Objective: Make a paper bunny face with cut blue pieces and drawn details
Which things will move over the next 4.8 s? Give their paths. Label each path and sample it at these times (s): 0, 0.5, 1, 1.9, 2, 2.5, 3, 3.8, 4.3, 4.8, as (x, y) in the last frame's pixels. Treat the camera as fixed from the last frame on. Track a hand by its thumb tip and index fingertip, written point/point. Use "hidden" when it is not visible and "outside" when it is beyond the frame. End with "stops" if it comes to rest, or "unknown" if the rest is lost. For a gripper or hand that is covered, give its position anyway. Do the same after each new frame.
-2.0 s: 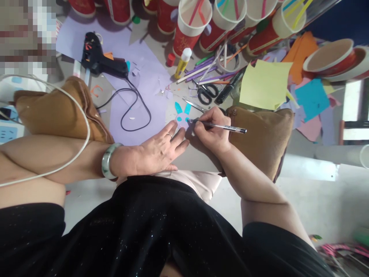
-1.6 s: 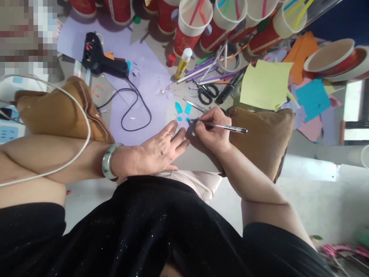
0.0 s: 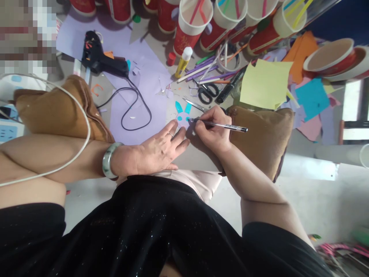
black gel pen: (219, 125) (226, 123) (219, 126) (232, 126) (232, 128) (208, 129) (208, 128) (208, 128) (218, 130) (220, 128)
right hand: (198, 122)/(202, 122) (202, 119)/(204, 119) (198, 122)/(202, 122) (213, 118)/(215, 115) (212, 119)/(214, 117) (192, 124)/(196, 124) (192, 123)/(196, 124) (191, 124)/(196, 124) (198, 122)/(202, 121) (201, 120)/(204, 119)

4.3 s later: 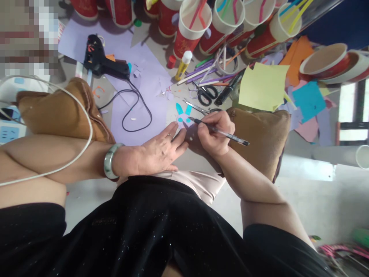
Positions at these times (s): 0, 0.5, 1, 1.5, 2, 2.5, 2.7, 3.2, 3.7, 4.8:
black gel pen: (217, 131) (219, 129) (218, 129) (209, 129) (219, 130) (218, 128) (210, 128) stops
right hand: (198, 123)/(202, 123) (200, 121)/(204, 121) (198, 121)/(202, 121) (193, 124)/(196, 125) (199, 123)/(202, 121) (199, 123)/(202, 124) (192, 124)/(196, 124) (191, 124)/(194, 125) stops

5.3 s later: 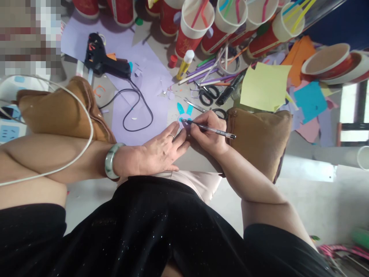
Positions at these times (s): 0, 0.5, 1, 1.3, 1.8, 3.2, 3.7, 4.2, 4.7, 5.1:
black gel pen: (208, 129) (214, 127) (208, 128) (208, 128) (209, 128) (235, 120) (219, 124) (218, 124) (218, 124) (210, 127)
right hand: (191, 124)/(195, 125) (195, 122)/(199, 123) (192, 124)/(196, 125) (191, 124)/(196, 125) (191, 124)/(196, 125) (215, 111)/(213, 111) (201, 121)/(205, 123) (200, 121)/(204, 122) (200, 121)/(204, 122) (193, 123)/(196, 124)

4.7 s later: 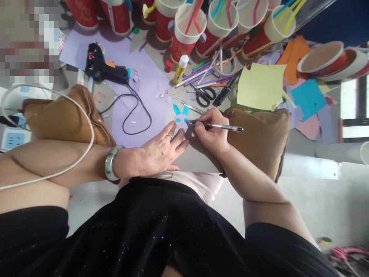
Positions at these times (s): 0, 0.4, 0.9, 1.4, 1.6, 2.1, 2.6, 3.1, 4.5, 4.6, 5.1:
black gel pen: (215, 125) (207, 128) (204, 128) (204, 128) (204, 128) (204, 129) (204, 128) (205, 128) (217, 125) stops
right hand: (197, 122)/(201, 123) (191, 125)/(194, 125) (188, 124)/(191, 125) (188, 124)/(191, 125) (189, 125)/(192, 126) (188, 125)/(191, 126) (189, 124)/(192, 125) (189, 124)/(191, 125) (199, 122)/(202, 123) stops

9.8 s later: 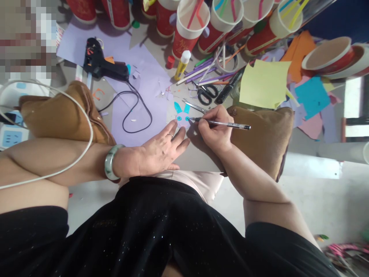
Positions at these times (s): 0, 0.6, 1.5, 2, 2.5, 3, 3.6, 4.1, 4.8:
black gel pen: (220, 123) (217, 124) (218, 124) (217, 124) (217, 123) (218, 124) (218, 124) (227, 123) (231, 122)
right hand: (201, 120)/(204, 122) (199, 120)/(202, 122) (199, 120)/(203, 122) (199, 121)/(203, 123) (200, 120)/(203, 122) (199, 121)/(204, 121) (199, 121)/(203, 122) (205, 117)/(207, 118) (209, 114)/(212, 116)

